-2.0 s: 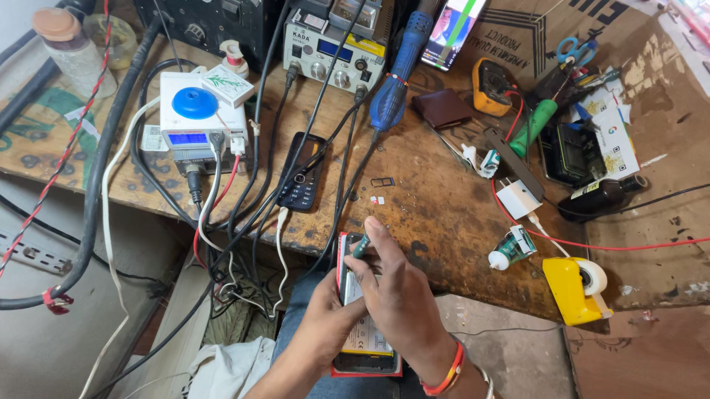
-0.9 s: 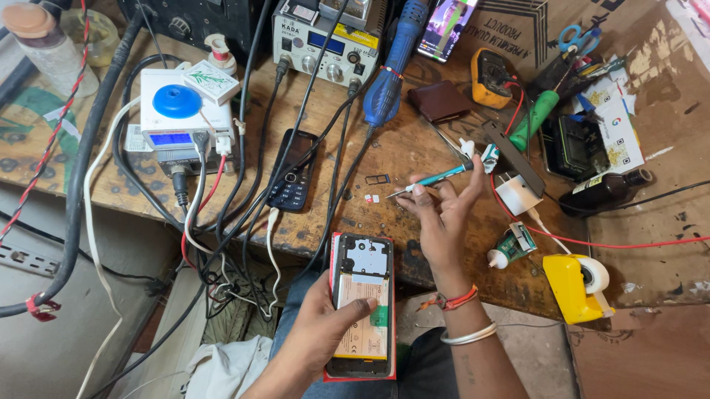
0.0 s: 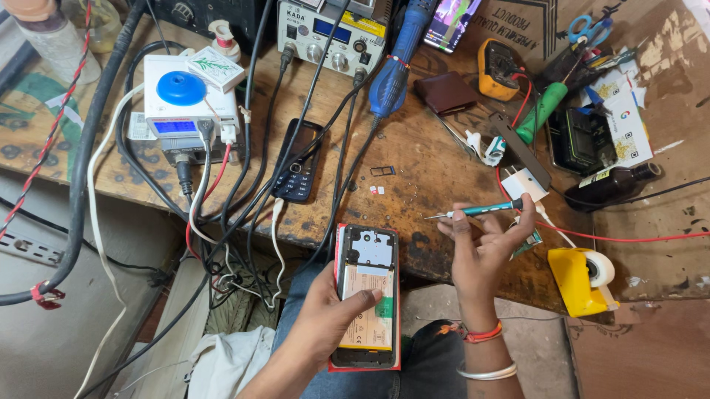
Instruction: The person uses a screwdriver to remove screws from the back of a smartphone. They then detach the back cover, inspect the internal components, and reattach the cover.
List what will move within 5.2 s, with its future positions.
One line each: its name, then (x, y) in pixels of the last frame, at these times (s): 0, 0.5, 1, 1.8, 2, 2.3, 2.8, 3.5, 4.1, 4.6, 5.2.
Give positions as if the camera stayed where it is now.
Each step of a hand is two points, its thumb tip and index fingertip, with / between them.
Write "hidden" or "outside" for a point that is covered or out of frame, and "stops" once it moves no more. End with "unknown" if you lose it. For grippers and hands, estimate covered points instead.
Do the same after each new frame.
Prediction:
smartphone with exposed battery: (367, 296) (366, 295) (369, 300) (372, 297) (373, 296) (371, 297) (370, 298) (366, 299) (383, 258) (395, 244) (386, 225)
teal precision screwdriver: (476, 211) (473, 205) (476, 212) (443, 342) (441, 343) (440, 345) (423, 362) (404, 360) (472, 290) (483, 243) (480, 211)
red and white flat box: (366, 300) (364, 299) (369, 305) (370, 300) (371, 299) (370, 300) (369, 300) (366, 303) (390, 262) (395, 256) (389, 244)
left hand: (376, 293)/(371, 268) (377, 293)/(371, 267) (378, 297)/(371, 268) (380, 293)/(371, 265) (380, 295)/(371, 267) (379, 293)/(370, 267) (378, 294)/(369, 265) (376, 295)/(366, 268) (381, 260)/(374, 254) (405, 267)/(389, 253) (394, 263)/(376, 260)
right hand: (461, 214)/(526, 193) (457, 209)/(517, 188) (461, 215)/(522, 195) (424, 351)/(500, 319) (422, 350)/(496, 321) (421, 351)/(493, 322) (404, 369)/(478, 345) (396, 362)/(443, 344) (460, 303)/(511, 286) (471, 257)/(522, 229) (470, 224)/(514, 187)

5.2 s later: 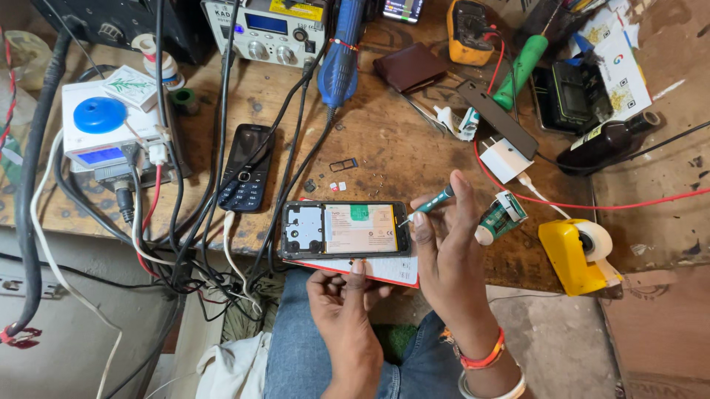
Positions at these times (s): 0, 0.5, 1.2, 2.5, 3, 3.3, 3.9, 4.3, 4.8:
smartphone with exposed battery: (346, 229) (344, 227) (339, 231) (339, 236) (342, 237) (339, 237) (330, 230) (332, 232) (336, 231)
teal precision screwdriver: (428, 206) (424, 201) (416, 214) (409, 221) (420, 226) (412, 221) (412, 214) (403, 212) (410, 212)
left hand: (357, 270)/(342, 267) (388, 275)/(382, 231) (383, 284)/(379, 247) (373, 272)/(388, 250) (373, 273)/(389, 256) (395, 289)/(385, 252) (386, 269)/(377, 241) (389, 276)/(378, 245) (381, 283)/(381, 246)
right hand: (420, 221)/(460, 175) (413, 215)/(447, 168) (411, 230)/(449, 187) (400, 239)/(429, 191) (406, 239)/(453, 193) (403, 235)/(442, 189) (402, 228)/(445, 180) (394, 228)/(425, 181) (398, 231)/(439, 181)

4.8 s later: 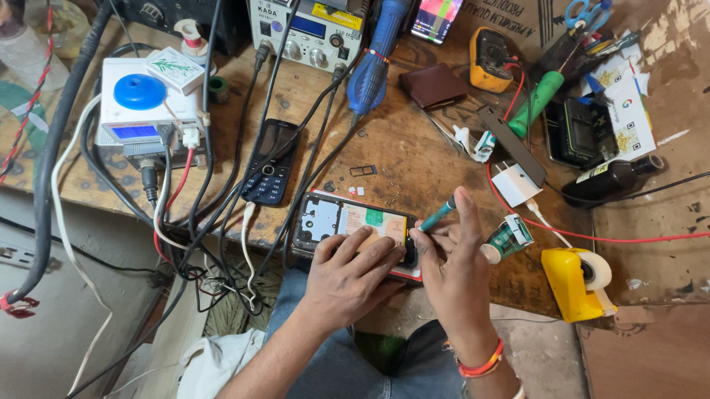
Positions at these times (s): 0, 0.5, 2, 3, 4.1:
teal precision screwdriver: (434, 218) (472, 191) (465, 207) (464, 206) (460, 194)
left hand: (394, 284)/(399, 248) (407, 287)/(407, 233) (404, 291)/(401, 246) (406, 284)/(400, 241) (408, 278)/(407, 237)
right hand: (418, 236)/(466, 191) (451, 195)/(528, 173) (445, 211)/(515, 187) (444, 211)/(516, 188) (435, 195)/(483, 157)

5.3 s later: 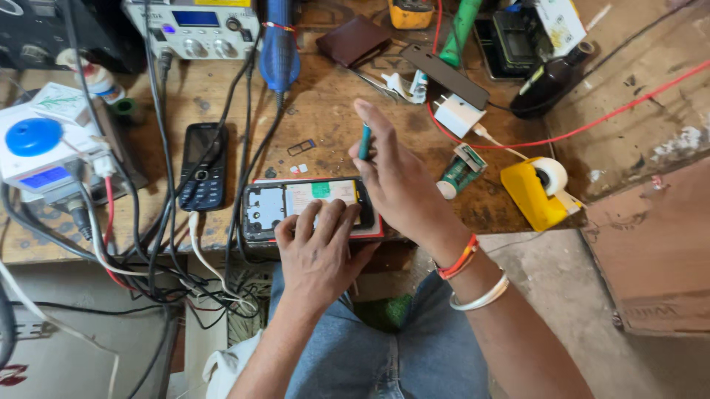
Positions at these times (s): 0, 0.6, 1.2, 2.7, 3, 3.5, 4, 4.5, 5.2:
teal precision screwdriver: (364, 147) (362, 159) (378, 154) (370, 152) (368, 154) (380, 118) (368, 123) (404, 136) (403, 163)
left hand: (372, 245)/(352, 204) (359, 250)/(318, 183) (354, 240)/(345, 214) stops
right hand: (358, 163)/(365, 104) (363, 166)/(360, 110) (361, 162)/(381, 106) (359, 171)/(379, 105) (361, 174)/(378, 106) (364, 132)/(411, 74) (355, 137)/(392, 82) (383, 143)/(446, 98) (383, 169)/(441, 124)

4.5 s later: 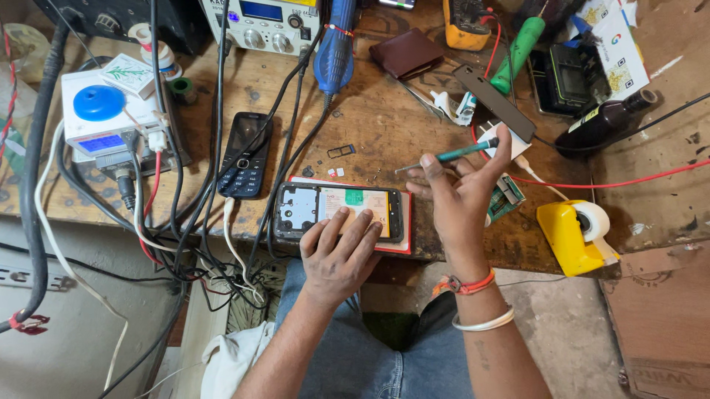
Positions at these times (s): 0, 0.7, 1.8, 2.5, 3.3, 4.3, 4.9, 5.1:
teal precision screwdriver: (449, 156) (444, 183) (427, 190) (407, 179) (400, 183) (415, 174) stops
left hand: (379, 245)/(377, 222) (380, 245)/(377, 223) (381, 244)/(378, 222) (375, 240)/(387, 203) (379, 242)/(387, 204) (382, 251)/(388, 212) stops
right hand: (428, 160)/(498, 126) (424, 185)/(489, 152) (406, 200)/(466, 156) (394, 193)/(422, 139) (391, 197)/(406, 149) (402, 187)/(438, 129) (400, 190)/(430, 133) (395, 195)/(428, 139)

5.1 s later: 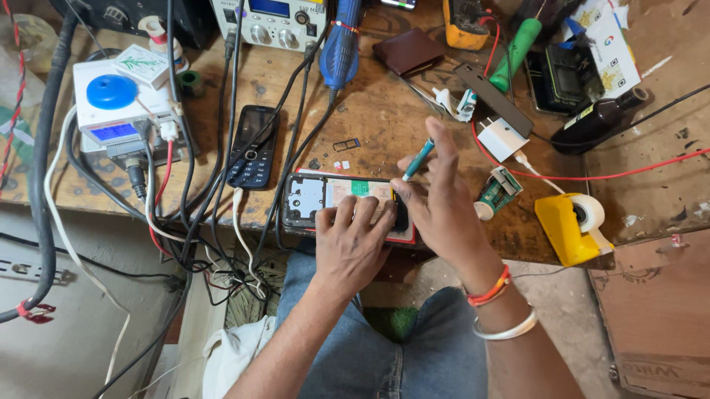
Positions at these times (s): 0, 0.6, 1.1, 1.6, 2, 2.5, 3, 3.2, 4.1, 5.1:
teal precision screwdriver: (415, 165) (445, 146) (428, 145) (434, 147) (462, 177) (456, 174) (457, 174) (457, 175) (419, 165) (420, 146)
left hand: (388, 243)/(392, 204) (379, 233)/(395, 190) (379, 227)/(393, 195) (380, 230)/(393, 197) (385, 234)/(393, 208) (383, 239)/(392, 211) (384, 240)/(393, 210) (384, 239)/(393, 210) (383, 236)/(400, 198) (382, 234)/(396, 199)
right hand: (398, 183)/(431, 128) (426, 149)/(490, 119) (411, 153)/(467, 115) (417, 151)/(479, 117) (446, 178)/(511, 148) (437, 178)/(502, 148) (438, 180)/(502, 150) (437, 180)/(501, 149) (404, 178)/(435, 128) (402, 157)/(453, 115)

